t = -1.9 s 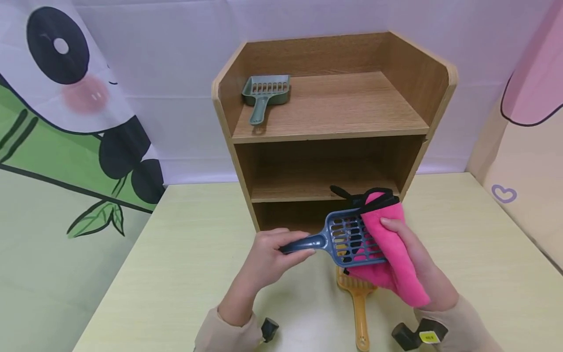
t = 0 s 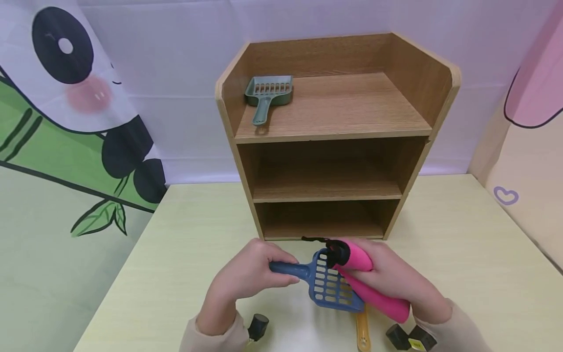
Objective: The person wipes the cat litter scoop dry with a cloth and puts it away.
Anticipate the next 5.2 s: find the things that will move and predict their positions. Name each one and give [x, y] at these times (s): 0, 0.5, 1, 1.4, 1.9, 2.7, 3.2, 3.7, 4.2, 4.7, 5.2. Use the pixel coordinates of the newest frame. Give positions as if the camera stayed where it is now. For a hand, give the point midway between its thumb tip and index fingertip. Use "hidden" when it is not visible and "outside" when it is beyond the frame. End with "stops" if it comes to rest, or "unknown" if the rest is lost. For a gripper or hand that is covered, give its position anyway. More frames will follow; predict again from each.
blue litter scoop: [324, 279] [336, 296] [338, 258] [336, 238] [349, 222] [356, 224] [342, 230] [325, 202] [316, 143] [308, 117] [315, 112]
pink cloth with black trim: [363, 275] [356, 275] [378, 252] [384, 244] [378, 242] [378, 242] [410, 223] [423, 223] [417, 226] [413, 229] [413, 229]
left hand: [291, 274] [305, 283] [305, 259] [302, 245] [322, 243] [331, 250] [307, 247] [285, 230] [276, 170] [284, 135] [305, 148]
right hand: [328, 256] [321, 263] [350, 230] [360, 220] [363, 214] [369, 215] [397, 200] [408, 198] [400, 202] [396, 205] [395, 205]

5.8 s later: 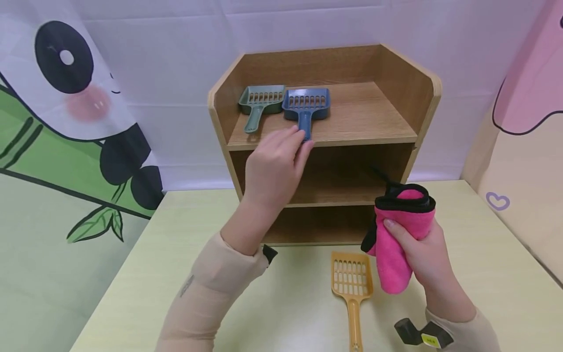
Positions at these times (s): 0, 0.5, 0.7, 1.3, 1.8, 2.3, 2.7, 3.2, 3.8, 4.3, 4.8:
yellow litter scoop: [352, 287] [352, 287] [352, 287] [352, 287] [352, 287] [352, 287] [352, 287] [352, 287] [339, 285] [332, 275] [329, 248]
left hand: [302, 137] [305, 129] [303, 124] [309, 177] [294, 190] [311, 240] [320, 282] [330, 294] [315, 297] [303, 281] [293, 257]

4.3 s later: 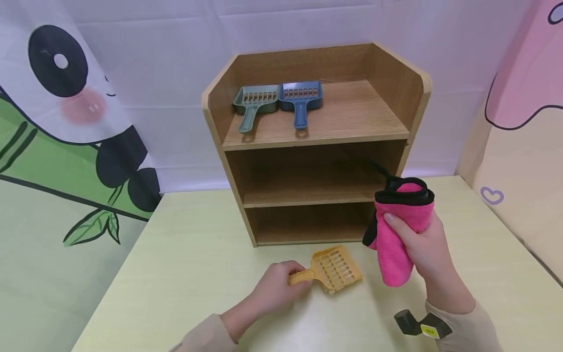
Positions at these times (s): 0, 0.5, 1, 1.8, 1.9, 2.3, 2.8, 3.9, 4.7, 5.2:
pink cloth with black trim: [399, 227] [395, 230] [390, 236] [380, 240] [383, 235] [370, 242] [367, 250] [355, 261] [367, 263] [353, 271]
yellow litter scoop: [328, 272] [324, 245] [328, 235] [329, 231] [328, 229] [330, 235] [327, 240] [335, 274] [333, 267] [335, 280]
left hand: [301, 278] [290, 255] [294, 241] [300, 238] [300, 237] [303, 240] [311, 246] [307, 263] [302, 259] [307, 265]
right hand: [382, 205] [380, 203] [372, 208] [364, 208] [374, 204] [360, 218] [335, 237] [328, 246] [338, 251] [322, 256]

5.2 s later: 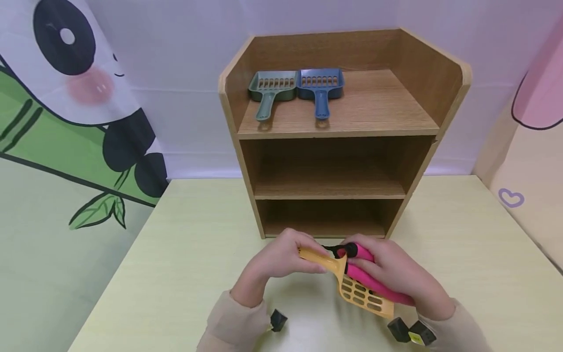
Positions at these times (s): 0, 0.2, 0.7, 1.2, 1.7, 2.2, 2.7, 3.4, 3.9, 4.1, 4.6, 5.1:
pink cloth with black trim: [368, 271] [368, 266] [381, 259] [367, 268] [389, 253] [403, 246] [389, 233] [380, 236] [398, 227] [386, 233] [388, 235] [395, 232]
yellow litter scoop: [352, 282] [352, 276] [345, 259] [352, 279] [347, 250] [356, 226] [357, 216] [365, 217] stops
left hand: [319, 263] [318, 259] [309, 251] [319, 262] [309, 248] [315, 235] [328, 236] [341, 249] [336, 243] [335, 242] [338, 245] [334, 243]
right hand: [335, 254] [340, 248] [354, 240] [337, 250] [366, 223] [403, 201] [393, 207] [378, 214] [394, 207] [377, 213] [382, 210] [385, 209]

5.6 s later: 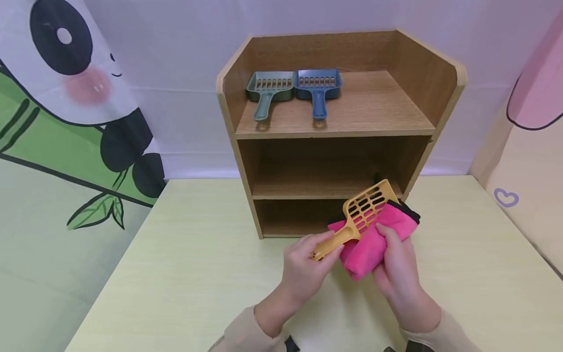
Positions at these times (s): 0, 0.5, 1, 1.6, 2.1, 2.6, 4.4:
pink cloth with black trim: [378, 237] [384, 232] [377, 237] [382, 241] [386, 247] [391, 253] [390, 251]
yellow litter scoop: [359, 216] [357, 216] [359, 215] [338, 231] [347, 233] [346, 233] [342, 231]
left hand: [330, 241] [328, 239] [329, 241] [303, 238] stops

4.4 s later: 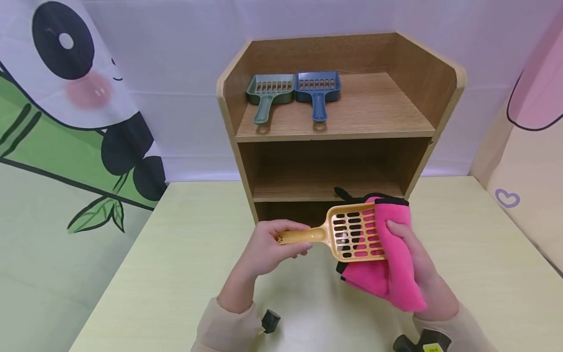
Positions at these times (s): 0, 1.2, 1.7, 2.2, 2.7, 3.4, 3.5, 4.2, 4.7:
pink cloth with black trim: [391, 253] [374, 246] [388, 245] [373, 249] [386, 244] [378, 250] [381, 249] [378, 254] [387, 245]
yellow litter scoop: [343, 234] [333, 238] [343, 238] [338, 242] [343, 241] [342, 245] [342, 245] [341, 243] [344, 237]
left hand: [303, 239] [309, 242] [314, 243] stops
right hand: [363, 214] [343, 239] [354, 233] [345, 237] [360, 231] [350, 237] [353, 236] [346, 246] [363, 235]

